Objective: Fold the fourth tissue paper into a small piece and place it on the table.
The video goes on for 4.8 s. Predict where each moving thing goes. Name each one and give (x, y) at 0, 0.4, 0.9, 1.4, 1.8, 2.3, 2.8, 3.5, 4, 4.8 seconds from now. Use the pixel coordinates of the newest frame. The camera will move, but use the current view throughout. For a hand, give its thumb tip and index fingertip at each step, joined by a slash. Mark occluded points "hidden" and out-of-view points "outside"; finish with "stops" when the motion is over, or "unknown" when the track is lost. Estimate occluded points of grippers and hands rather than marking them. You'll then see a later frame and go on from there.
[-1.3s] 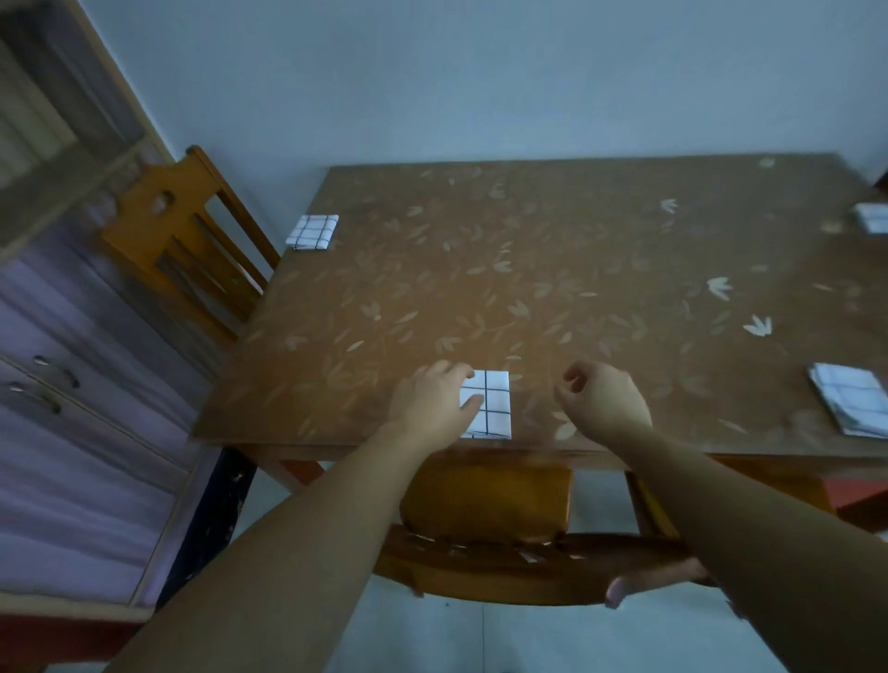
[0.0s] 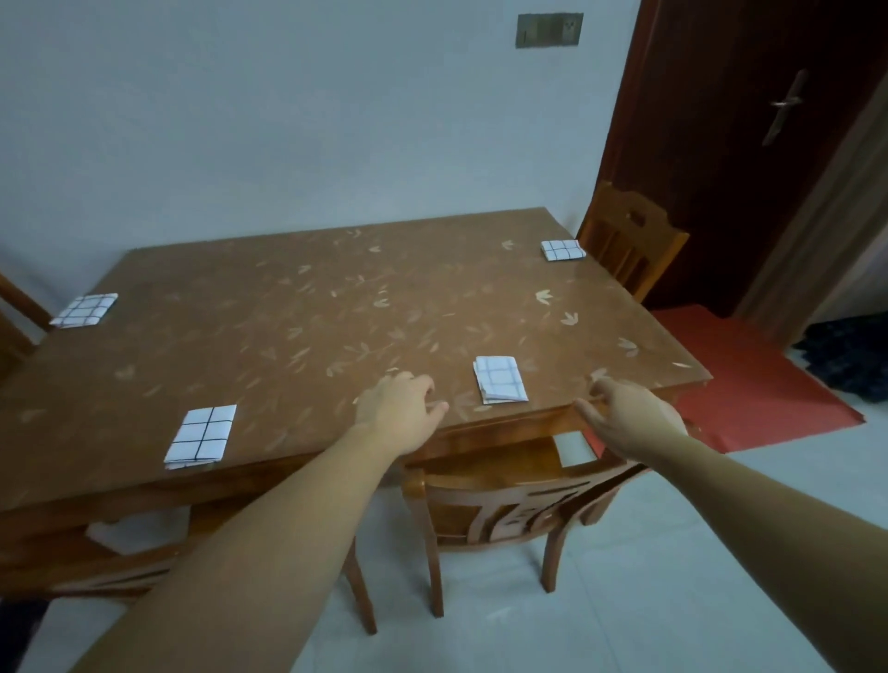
left hand: (448, 396)/(432, 389) (467, 391)/(452, 392) (487, 386)/(483, 401) (487, 398)/(486, 410) (484, 404)/(483, 413) (483, 403)/(482, 413) (475, 388)/(470, 399) (558, 326)/(541, 321) (694, 327)/(667, 317) (669, 224)/(650, 230)
right hand: (573, 393)/(588, 394) (550, 369)/(565, 373) (525, 388)/(532, 402) (520, 391)/(527, 395) (521, 397)/(529, 402) (520, 397)/(525, 404) (534, 382)/(542, 391) (659, 329)/(657, 319) (786, 313)/(772, 300) (707, 208)/(695, 206)

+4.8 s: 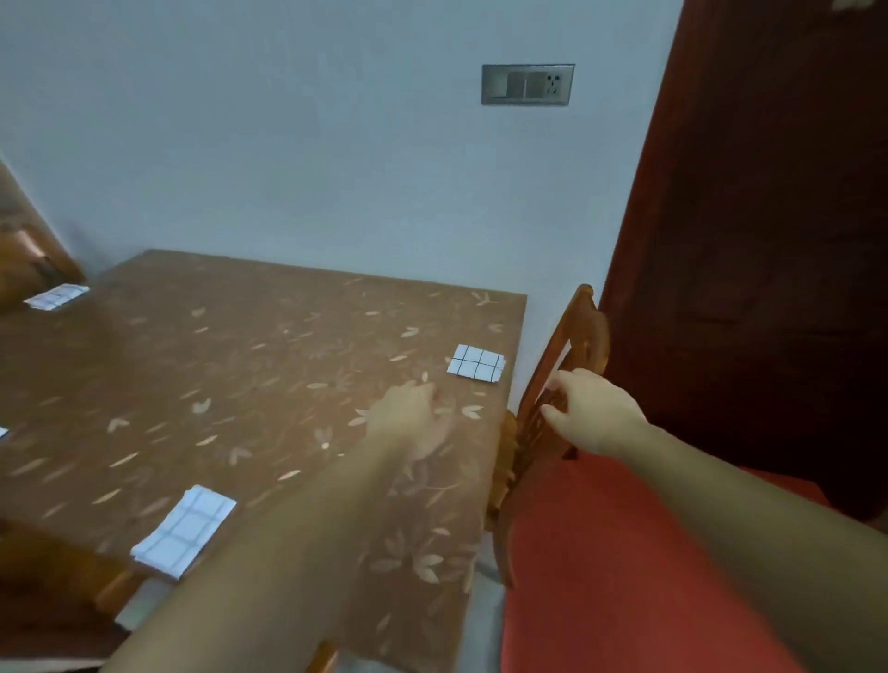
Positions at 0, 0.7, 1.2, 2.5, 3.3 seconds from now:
left hand: (447, 407)/(440, 401) (513, 363)/(497, 362) (502, 355)/(487, 363) (492, 378)/(496, 388) (495, 381)/(494, 392)
right hand: (542, 399)/(547, 386) (564, 333)/(555, 328) (519, 322)/(512, 321) (494, 355)/(490, 358) (497, 358)/(491, 359)

